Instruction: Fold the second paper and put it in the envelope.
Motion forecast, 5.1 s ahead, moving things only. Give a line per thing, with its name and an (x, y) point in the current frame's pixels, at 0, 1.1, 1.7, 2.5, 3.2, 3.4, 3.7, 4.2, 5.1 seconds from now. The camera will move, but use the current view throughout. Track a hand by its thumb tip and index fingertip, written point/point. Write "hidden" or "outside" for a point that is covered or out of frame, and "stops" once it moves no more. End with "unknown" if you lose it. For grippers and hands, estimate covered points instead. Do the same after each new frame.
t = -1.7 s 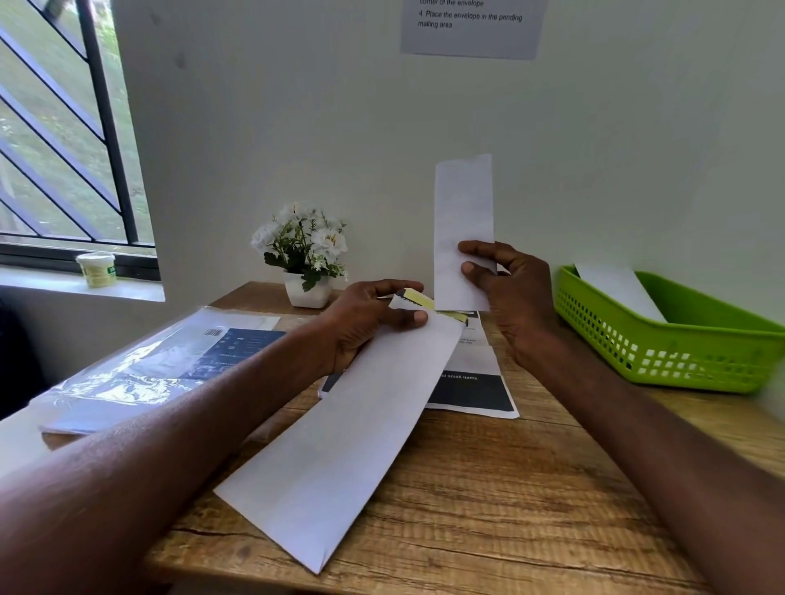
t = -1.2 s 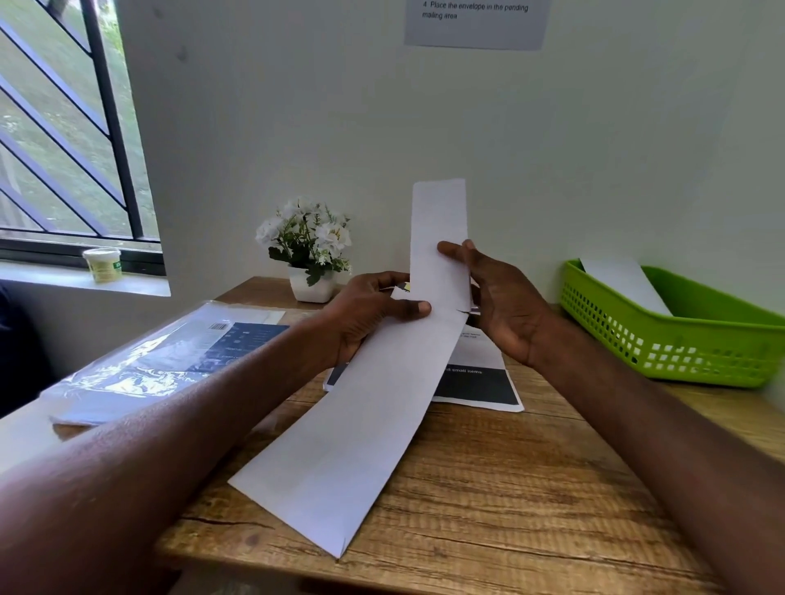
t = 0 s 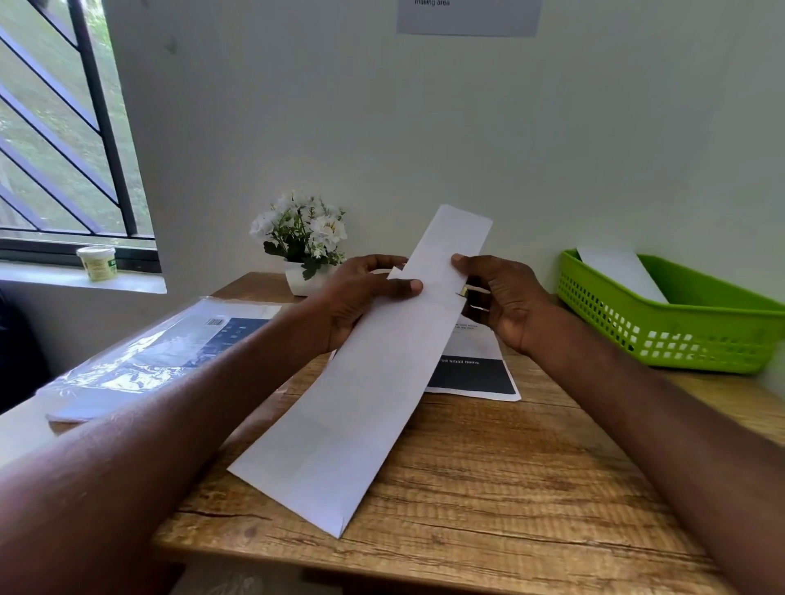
long white envelope: (365, 399) (356, 387) (346, 386) (360, 385) (360, 386) (360, 386) (360, 386) (356, 390) (371, 399)
folded white paper: (446, 252) (439, 264) (436, 274) (440, 272) (440, 279) (440, 279) (438, 277) (439, 280) hidden
left hand: (418, 292)/(412, 271) (409, 290)/(403, 261) (410, 292)/(404, 265) (416, 296)/(414, 297) stops
right hand: (448, 261)/(456, 265) (450, 271)/(457, 272) (450, 280)/(451, 280) (451, 267)/(451, 276) (448, 285)/(443, 273) (447, 289)/(439, 274) (447, 291)/(447, 264) (449, 289)/(449, 265) (447, 299)/(443, 274)

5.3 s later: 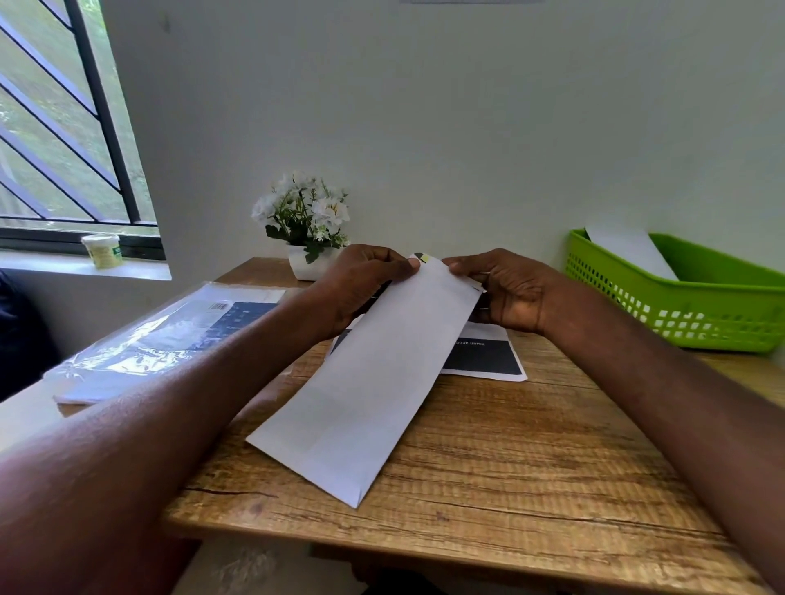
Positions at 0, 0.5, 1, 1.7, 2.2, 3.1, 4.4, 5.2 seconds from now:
long white envelope: (374, 380) (378, 371) (366, 368) (364, 377) (369, 380) (432, 389) (441, 383) (434, 391)
left hand: (417, 267)/(414, 279) (408, 260)/(408, 270) (404, 254)/(403, 266) (423, 263)/(418, 275) (421, 262)/(418, 274) (420, 270)/(420, 256) (411, 227)/(408, 252) (412, 261)/(408, 271)
right hand: (447, 274)/(439, 266) (449, 254)/(442, 257) (448, 241)/(438, 253) (445, 228)/(441, 273) (440, 236)/(439, 270) (434, 278)/(434, 264) (433, 260)/(447, 245) (442, 259)/(443, 239)

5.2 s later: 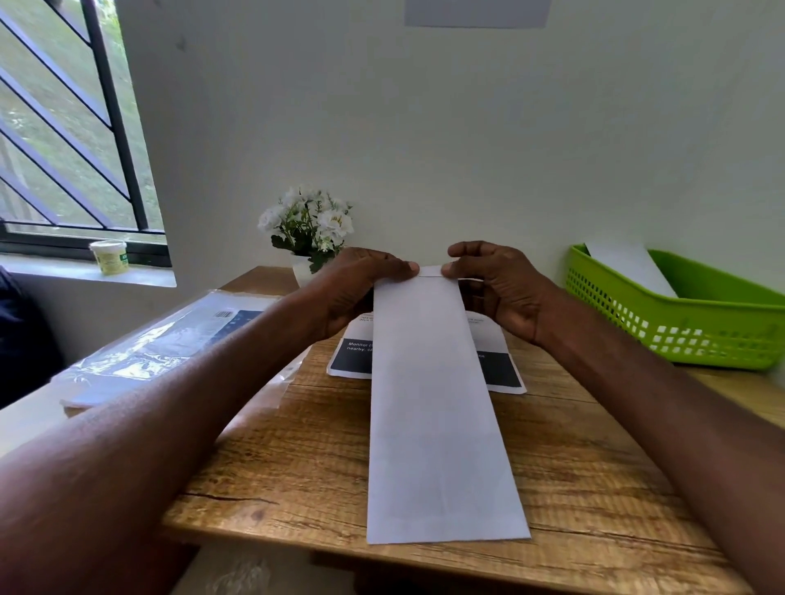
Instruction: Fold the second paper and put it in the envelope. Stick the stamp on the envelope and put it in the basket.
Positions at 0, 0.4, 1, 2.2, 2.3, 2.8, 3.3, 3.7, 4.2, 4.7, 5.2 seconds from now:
long white envelope: (434, 402) (419, 414) (428, 409) (463, 344) (475, 334) (381, 387) (451, 421) (432, 424) (440, 427) (441, 424) (445, 436)
left hand: (414, 274)/(410, 283) (422, 264)/(420, 282) (419, 269)/(408, 287) (381, 245)/(375, 262) (382, 236)/(377, 256) (309, 381)/(308, 374) (368, 413)/(363, 359) (366, 423)/(362, 371) (373, 427)/(365, 371) (365, 422)/(363, 372) (436, 346)/(419, 314)
right hand: (444, 272)/(445, 252) (436, 273)/(437, 255) (429, 273)/(430, 261) (432, 309)/(433, 310) (444, 305)/(441, 303) (415, 404)/(401, 373) (359, 413)/(365, 360) (486, 434)/(482, 383) (370, 412)/(378, 358) (527, 433)/(528, 383) (520, 348)/(521, 326)

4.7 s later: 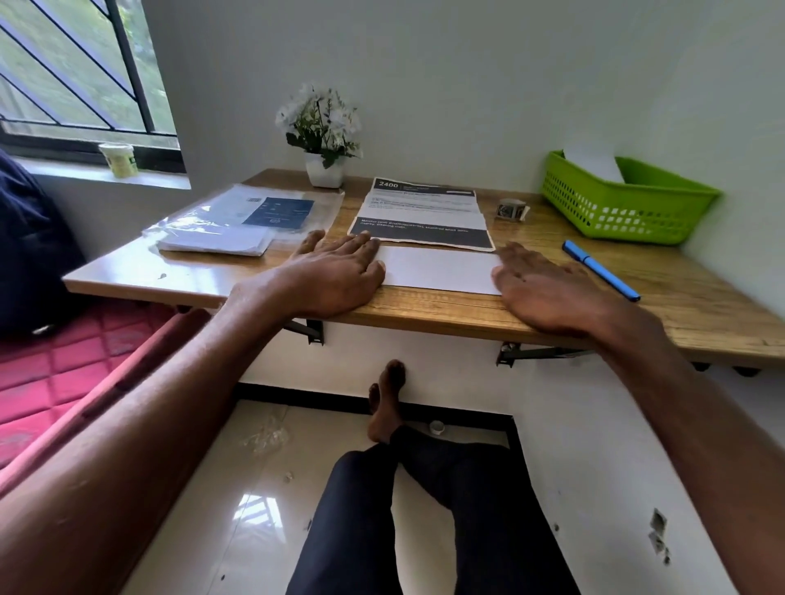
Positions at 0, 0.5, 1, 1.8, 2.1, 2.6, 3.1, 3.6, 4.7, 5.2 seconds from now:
small roll of stamps: (512, 210) (512, 210) (512, 210) (492, 186) (490, 183) (492, 181) (508, 204) stops
left hand: (382, 260)/(377, 234) (436, 199)/(421, 185) (470, 176)/(455, 184) (465, 183)/(481, 174) (482, 180)/(480, 175) (472, 169)/(471, 175) (478, 184)/(472, 184) (474, 168)/(473, 173) (473, 162)/(472, 174) (469, 167)/(478, 181)
right hand: (495, 267)/(500, 242) (496, 212)/(498, 199) (515, 181)/(502, 173) (507, 186)/(499, 183) (500, 188)/(495, 192) (501, 179)/(497, 193) (520, 200)/(522, 210) (498, 144)/(500, 157) (478, 161)/(475, 167) (477, 164)/(470, 175)

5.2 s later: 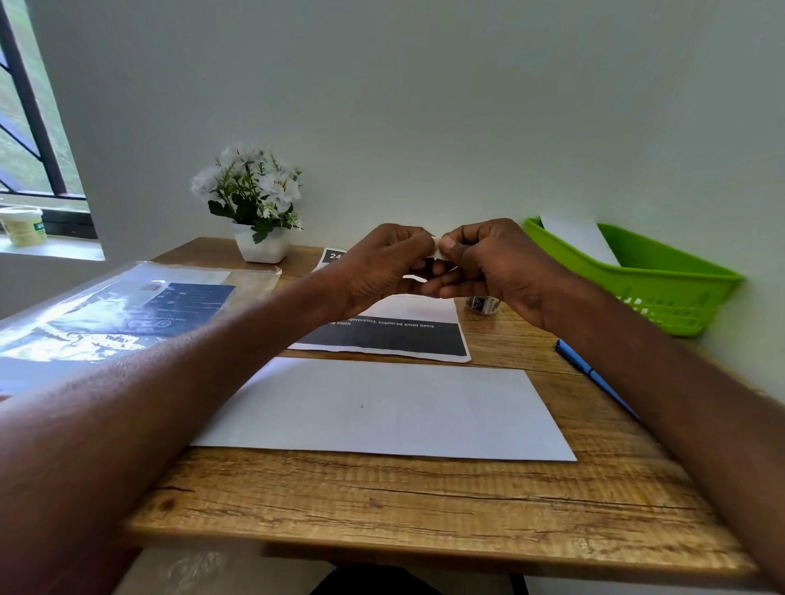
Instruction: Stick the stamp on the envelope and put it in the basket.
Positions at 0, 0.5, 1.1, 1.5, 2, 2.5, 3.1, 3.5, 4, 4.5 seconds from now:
small postage stamp: (438, 249) (440, 245) (438, 244) (436, 252) (440, 242) (432, 239) (431, 235) (431, 233) (430, 231) (419, 225)
left hand: (432, 248)/(443, 265) (439, 248)/(441, 259) (442, 246)/(437, 248) (429, 252)/(444, 276) (433, 243)/(445, 271) (430, 234)/(442, 255) (435, 239)/(440, 264) (419, 234)/(435, 248) (426, 231)/(439, 243) (414, 227)/(430, 242)
right hand: (441, 245)/(433, 258) (444, 242)/(431, 257) (443, 242)/(428, 260) (434, 249)/(424, 277) (436, 240)/(429, 269) (430, 234)/(433, 237) (432, 235)/(430, 266) (456, 217)/(448, 247) (437, 244)/(435, 247) (446, 238)/(439, 241)

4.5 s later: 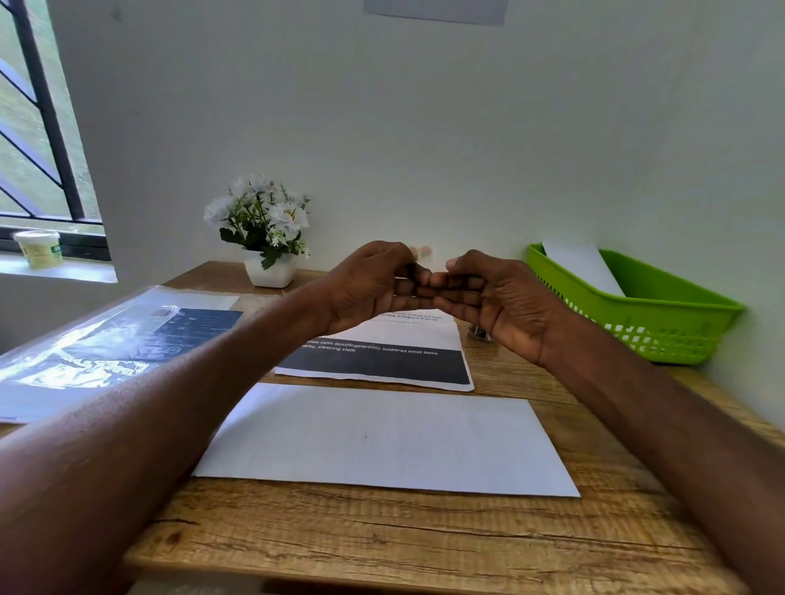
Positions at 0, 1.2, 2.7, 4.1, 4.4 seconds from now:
small postage stamp: (422, 254) (490, 336) (514, 410) stops
left hand: (417, 257)/(433, 271) (443, 304)/(438, 303) (491, 411)/(500, 395) (480, 402)/(503, 394) (478, 402)/(501, 394)
right hand: (448, 268)/(442, 270) (482, 332)/(486, 331) (512, 413)/(521, 406) (500, 421)/(542, 412) (497, 427)/(543, 414)

